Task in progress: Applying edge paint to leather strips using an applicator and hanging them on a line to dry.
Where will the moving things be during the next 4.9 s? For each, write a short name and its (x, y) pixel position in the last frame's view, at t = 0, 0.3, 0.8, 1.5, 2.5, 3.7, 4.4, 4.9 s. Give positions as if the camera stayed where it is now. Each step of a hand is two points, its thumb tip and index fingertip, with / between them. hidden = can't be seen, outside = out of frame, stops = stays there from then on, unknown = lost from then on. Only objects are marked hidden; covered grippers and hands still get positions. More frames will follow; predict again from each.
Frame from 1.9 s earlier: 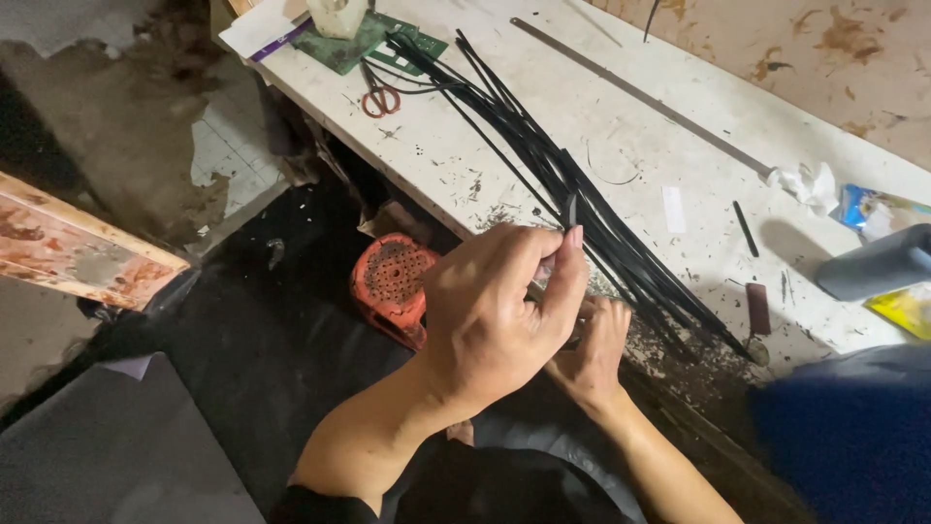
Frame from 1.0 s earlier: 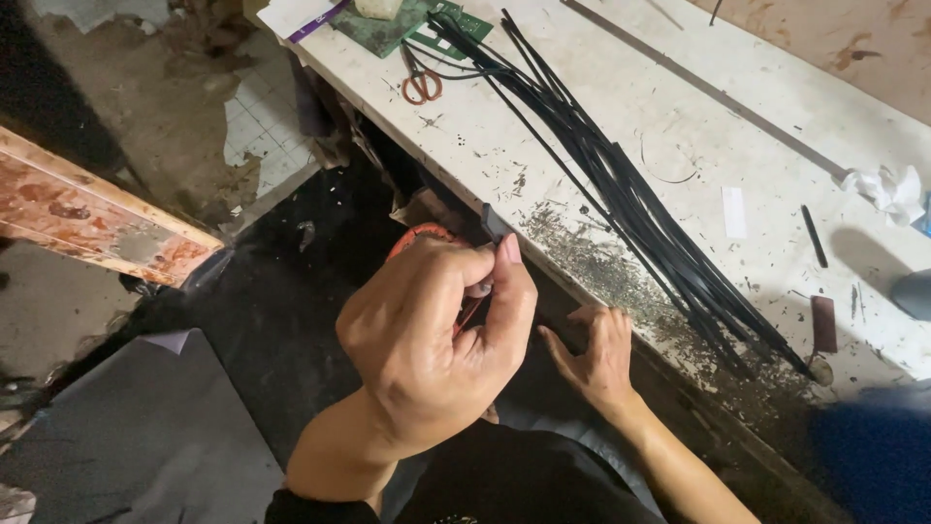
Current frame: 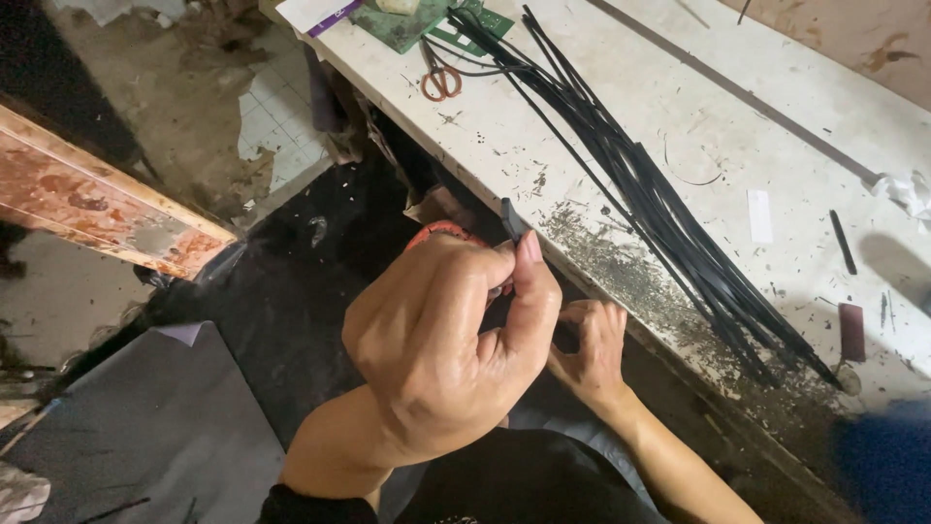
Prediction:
black leather strip: (512, 220) (487, 218) (483, 216) (427, 226) (395, 215) outside outside outside
left hand: (525, 245)/(504, 286) (501, 241)/(479, 292) (493, 239)/(476, 296) (438, 252)/(423, 307) (324, 294)/(318, 310) (320, 104)/(305, 106) outside/(248, 19) outside
right hand: (542, 333)/(562, 318) (542, 328)/(563, 321) (526, 333)/(545, 314) (523, 323)/(535, 329) (451, 191)/(462, 196) outside outside outside

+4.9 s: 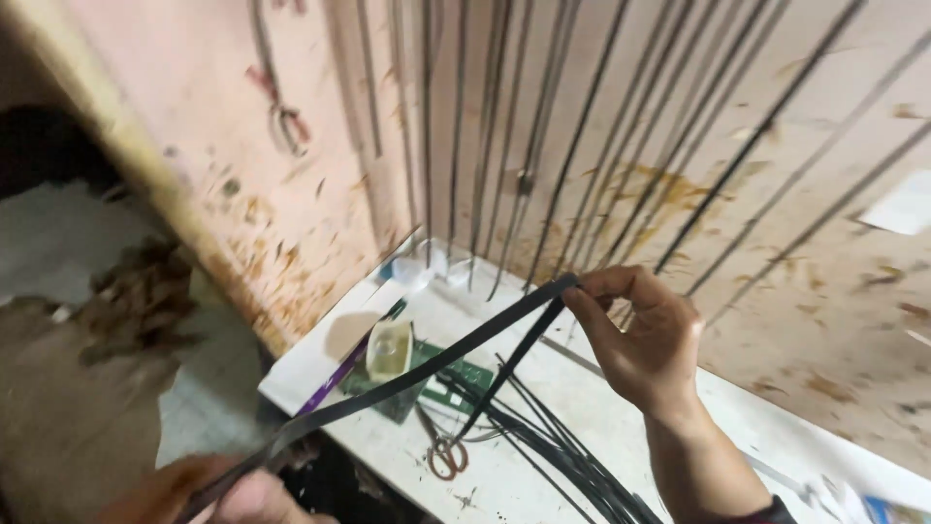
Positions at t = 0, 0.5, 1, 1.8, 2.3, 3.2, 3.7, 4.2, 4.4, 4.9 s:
black leather strip: (495, 325) (651, 275) (768, 293) (903, 146) (883, 148) (884, 104) (890, 102) (880, 99) (882, 101) (871, 108)
left hand: (212, 461)/(229, 492) (583, 105)/(581, 87) outside outside outside outside outside outside outside outside
right hand: (572, 294)/(586, 287) (725, 314)/(739, 321) (786, 362)/(811, 373) outside outside outside outside outside outside outside

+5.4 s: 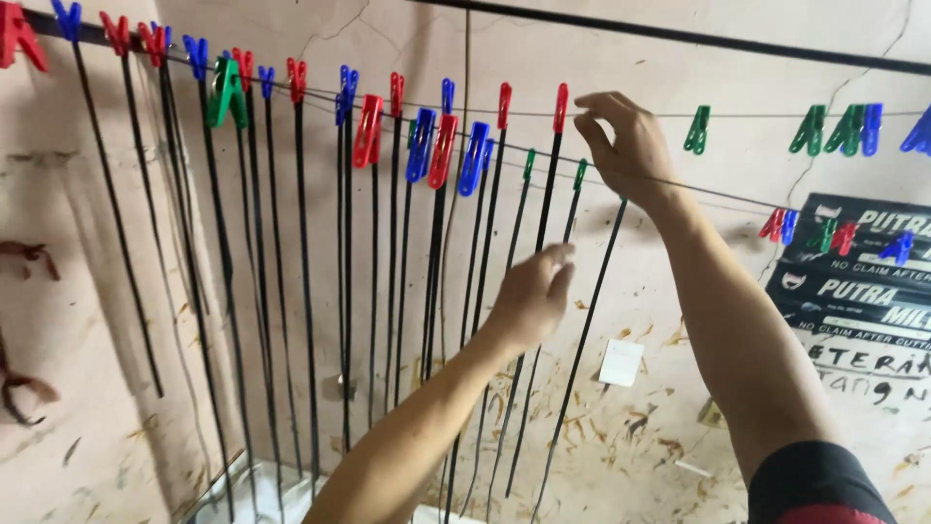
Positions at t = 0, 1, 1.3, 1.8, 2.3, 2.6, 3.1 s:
left hand: (570, 264)/(575, 246) outside outside outside outside outside outside
right hand: (579, 118)/(574, 106) outside outside outside outside outside outside

